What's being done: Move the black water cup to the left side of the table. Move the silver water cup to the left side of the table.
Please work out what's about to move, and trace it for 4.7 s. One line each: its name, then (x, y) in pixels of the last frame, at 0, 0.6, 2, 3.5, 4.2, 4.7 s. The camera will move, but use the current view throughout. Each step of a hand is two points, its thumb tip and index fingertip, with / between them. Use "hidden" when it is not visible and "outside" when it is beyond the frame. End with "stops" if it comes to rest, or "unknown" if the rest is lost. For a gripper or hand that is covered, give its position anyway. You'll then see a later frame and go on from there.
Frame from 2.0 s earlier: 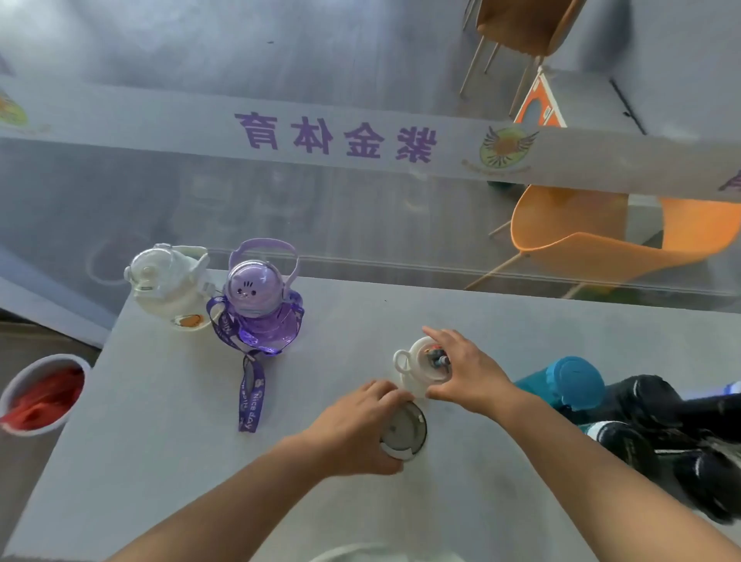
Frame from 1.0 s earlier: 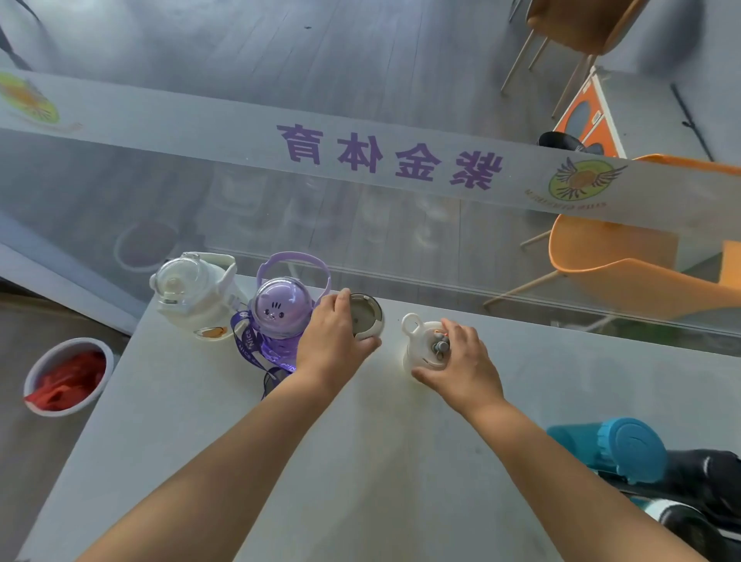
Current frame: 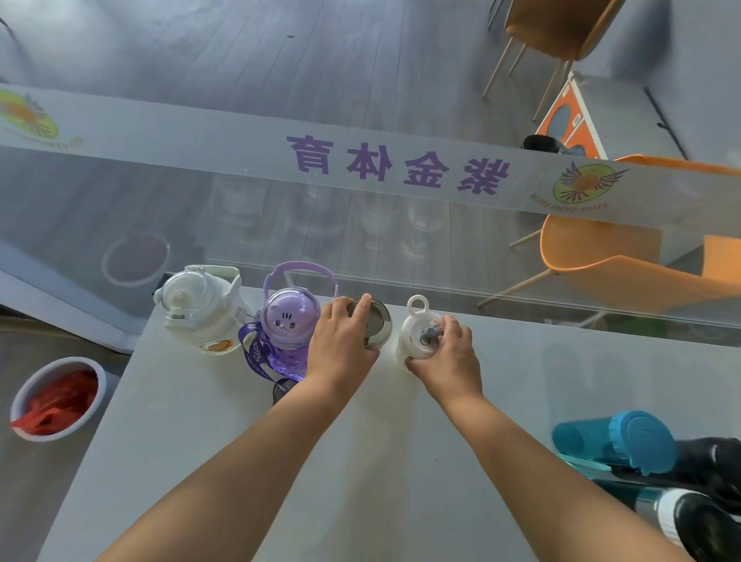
white bottle with loop lid: (419, 336) (418, 334) (405, 332) stops
small teal blue bottle: (619, 442) (619, 442) (616, 424) (483, 334) (485, 336) (490, 337)
smoky bottle with black flip lid: (706, 463) (706, 463) (687, 472) (550, 349) stops
left hand: (370, 343)/(363, 291) (372, 343)/(364, 288) (654, 462)/(650, 397) (510, 350)/(497, 296) (512, 354)/(496, 305) (509, 360)/(501, 315)
right hand: (408, 360)/(436, 323) (407, 363)/(445, 322) (696, 463)/(705, 432) (546, 354)/(564, 311) (547, 355)/(558, 308) (549, 368)/(574, 305)

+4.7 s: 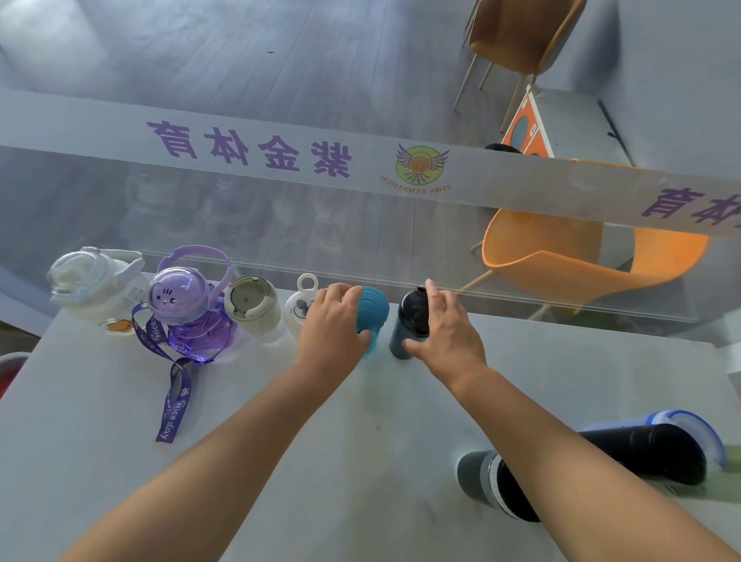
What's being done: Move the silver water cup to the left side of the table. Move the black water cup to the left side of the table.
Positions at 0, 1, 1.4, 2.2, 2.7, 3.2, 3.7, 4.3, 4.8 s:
smoky bottle with black flip lid: (411, 321) (419, 324) (419, 324) (426, 319) (417, 321) stops
silver-banded cup with black lid: (496, 483) (494, 476) (472, 380) (465, 330) (475, 332) (475, 332) (475, 332) (475, 332) (486, 328)
tall black thermos: (643, 454) (643, 454) (643, 454) (643, 454) (643, 454) (677, 469) (605, 377) (545, 343) (534, 336)
left hand: (362, 328)/(357, 287) (468, 406)/(472, 392) (422, 369)/(425, 362) (420, 328)/(430, 281) (457, 350)/(452, 288) (561, 448)/(563, 390) (543, 422)/(542, 382) (500, 403)/(496, 366) (506, 349)/(509, 293)
right hand: (406, 338)/(429, 279) (504, 505)/(511, 445) (484, 399)/(496, 351) (470, 338)/(497, 280) (521, 360)/(549, 290) (655, 475)/(655, 411) (603, 387)/(606, 338) (553, 340)/(560, 300) (547, 334)/(558, 292)

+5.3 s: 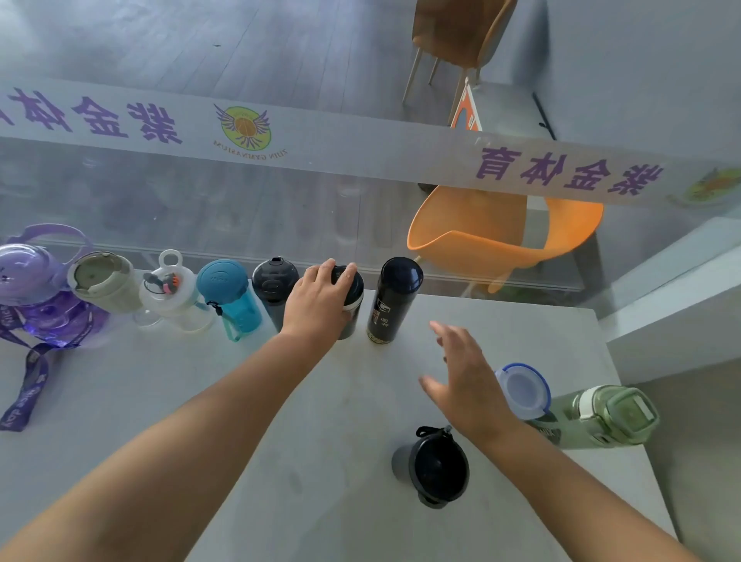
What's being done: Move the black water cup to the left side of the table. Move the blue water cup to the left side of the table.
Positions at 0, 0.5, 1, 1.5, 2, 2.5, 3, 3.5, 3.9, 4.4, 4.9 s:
dark gray bottle with black lid and strap: (433, 466) (433, 466) (423, 446) (434, 323) (433, 314) (446, 304) stops
clear cup with blue-rimmed lid: (521, 392) (521, 392) (521, 392) (521, 392) (521, 392) (521, 392) (528, 388) (527, 320) (523, 317) (534, 319) (538, 325)
left hand: (349, 305)/(351, 256) (356, 336)/(352, 282) (353, 374)/(357, 331) (331, 374)/(336, 339) (320, 376)/(325, 340) (434, 391)/(438, 345) (535, 412)/(547, 357) (531, 343)/(534, 290) (530, 336)/(523, 286) (530, 332)/(537, 279) (520, 322)/(524, 270)
right hand: (423, 380)/(430, 326) (419, 432)/(424, 396) (417, 460)/(430, 422) (431, 324)/(442, 289) (432, 311)/(437, 275) (501, 295)/(511, 239) (613, 383)/(595, 343) (624, 379)/(609, 351) (624, 380)/(606, 360) (623, 406)/(606, 371) (617, 405)/(620, 363)

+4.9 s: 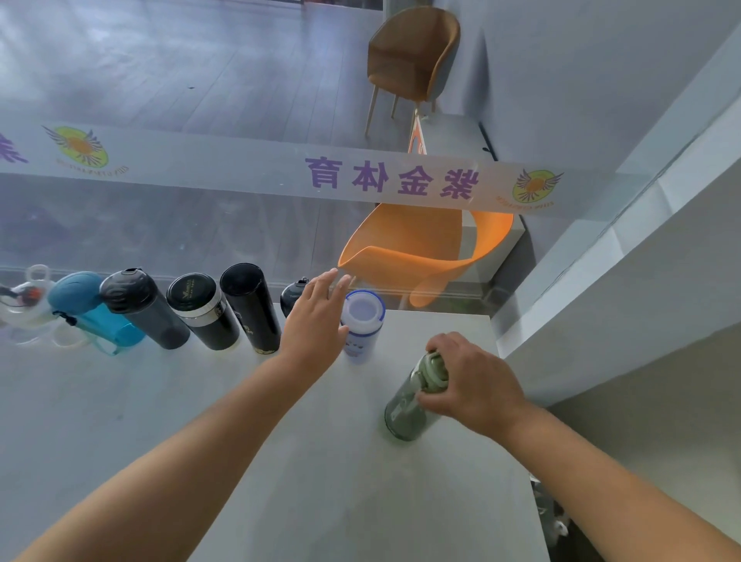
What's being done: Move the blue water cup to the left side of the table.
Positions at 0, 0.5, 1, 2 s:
dark gray bottle with black lid and strap: (293, 299) (293, 299) (293, 299) (318, 305)
clear cup with blue-rimmed lid: (362, 321) (370, 315) (374, 305) (364, 308)
green translucent bottle: (418, 395) (415, 314) stops
left hand: (346, 319)/(345, 268) (364, 328)/(378, 277) (373, 320)/(378, 269) (321, 311)/(319, 266)
right hand: (415, 394)/(426, 353) (413, 313)/(422, 278) (414, 308)/(420, 273) (418, 318)/(415, 258)

